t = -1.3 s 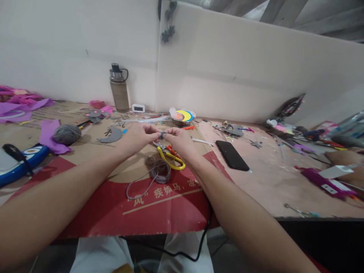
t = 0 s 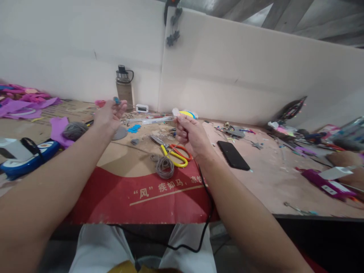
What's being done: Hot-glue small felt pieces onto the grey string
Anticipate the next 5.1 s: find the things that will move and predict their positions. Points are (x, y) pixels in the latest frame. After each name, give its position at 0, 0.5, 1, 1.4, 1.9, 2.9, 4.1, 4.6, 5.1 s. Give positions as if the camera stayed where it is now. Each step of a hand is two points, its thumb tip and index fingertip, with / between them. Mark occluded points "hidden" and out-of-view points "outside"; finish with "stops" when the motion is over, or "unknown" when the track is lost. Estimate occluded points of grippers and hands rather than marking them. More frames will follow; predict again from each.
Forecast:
blue hot glue gun: (175, 133) (187, 139) (188, 133) (181, 111) (173, 117) stops
small blue felt piece: (117, 101) (142, 114) (155, 120) (146, 115) (147, 115) stops
left hand: (117, 102)/(116, 100) (140, 114)/(141, 115) (154, 119)/(152, 122) (145, 116)/(145, 117) (147, 115)/(144, 118) (148, 117)/(148, 120) stops
right hand: (177, 116)/(175, 121) (184, 125)/(185, 135) (184, 136)/(188, 135) (178, 127)/(176, 117) (168, 127)/(169, 124) (169, 127)/(170, 124) (169, 128)/(168, 121) stops

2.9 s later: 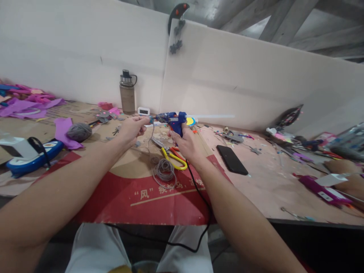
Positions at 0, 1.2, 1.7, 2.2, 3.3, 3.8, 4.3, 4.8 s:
blue hot glue gun: (176, 121) (175, 122) (177, 121) (175, 122) hidden hidden (195, 144) (195, 144)
small blue felt piece: (151, 121) (151, 121) (151, 120) (151, 120) (151, 119) (159, 124) (162, 127) (166, 129)
left hand: (151, 120)/(150, 123) (151, 120)/(149, 123) (151, 120)/(148, 122) (151, 120)/(149, 123) (151, 119)/(149, 121) (158, 123)/(157, 124) (162, 126)/(161, 127) (167, 130)/(166, 129)

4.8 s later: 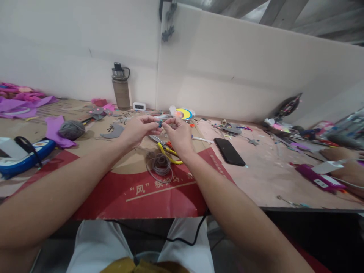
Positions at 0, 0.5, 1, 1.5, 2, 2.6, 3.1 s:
left hand: (161, 125)/(160, 123) (160, 127)/(160, 126) (162, 131)/(163, 129) (158, 131)/(160, 132) (157, 124)/(155, 127) stops

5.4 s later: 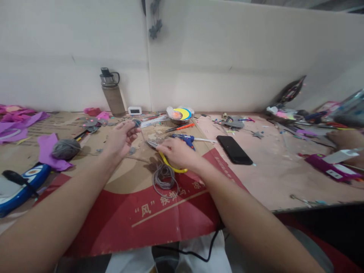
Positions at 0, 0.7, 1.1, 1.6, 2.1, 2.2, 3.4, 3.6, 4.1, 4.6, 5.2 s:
blue hot glue gun: (185, 140) (176, 130) (169, 123) (168, 124) (168, 125) (168, 125) (174, 125) (175, 126) (182, 135) (186, 146) (186, 146)
small blue felt piece: (137, 124) (136, 122) (139, 125) (140, 126) (140, 126) (140, 126) (137, 124) (136, 124) (145, 127) (153, 133) (155, 134)
left hand: (136, 124)/(134, 124) (134, 122)/(132, 124) (138, 124)/(136, 126) (140, 125)/(138, 127) (140, 126)/(138, 127) (140, 126)/(138, 127) (136, 124)/(134, 125) (136, 125)/(133, 125) (144, 127)/(142, 126) (152, 133)/(152, 131) (156, 134)/(153, 134)

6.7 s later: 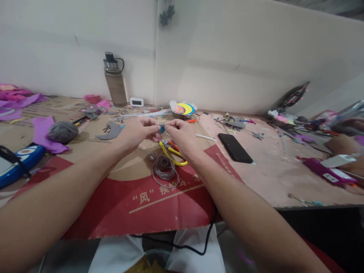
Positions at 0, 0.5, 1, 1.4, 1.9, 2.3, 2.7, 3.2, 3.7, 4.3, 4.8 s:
blue hot glue gun: (190, 133) (190, 133) (190, 133) (190, 133) (190, 133) (190, 133) (190, 133) (180, 131) (185, 126) (172, 109) (169, 110)
small blue felt piece: (162, 129) (158, 130) (153, 123) (156, 125) (162, 128) (155, 124) (155, 120) (145, 113) (141, 108) stops
left hand: (161, 128)/(161, 130) (161, 128)/(160, 132) (154, 121)/(154, 123) (158, 124)/(158, 126) (163, 127)/(162, 129) (156, 122)/(156, 124) (155, 119)/(153, 119) (144, 111)/(144, 112) (141, 109)/(138, 107) (140, 109)/(141, 112) (141, 107)/(139, 110)
right hand: (165, 127)/(165, 128) (162, 130)/(163, 126) (161, 128)/(160, 133) (160, 126)/(162, 126) (164, 124)/(164, 127) (159, 130)/(159, 133) (161, 134)/(154, 137) (182, 124)/(183, 130) (183, 131)/(183, 132) (171, 124)/(170, 116) (169, 125)/(168, 118)

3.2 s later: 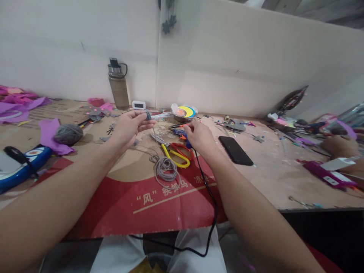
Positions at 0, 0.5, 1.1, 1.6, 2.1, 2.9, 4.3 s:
blue hot glue gun: (183, 133) (187, 129) (177, 113) (174, 114) (173, 114) (173, 115) (190, 130)
left hand: (148, 114)/(148, 115) (145, 112)/(142, 110) (143, 112)/(144, 115) (144, 110)/(143, 113) (147, 109)/(146, 115) (146, 110)/(146, 114) (153, 118)/(154, 117)
right hand: (184, 126)/(184, 133) (185, 133)/(185, 134) (174, 126)/(173, 119) (172, 128)/(170, 120) (173, 129)/(171, 119) (170, 130)/(171, 112) (191, 134)/(195, 134)

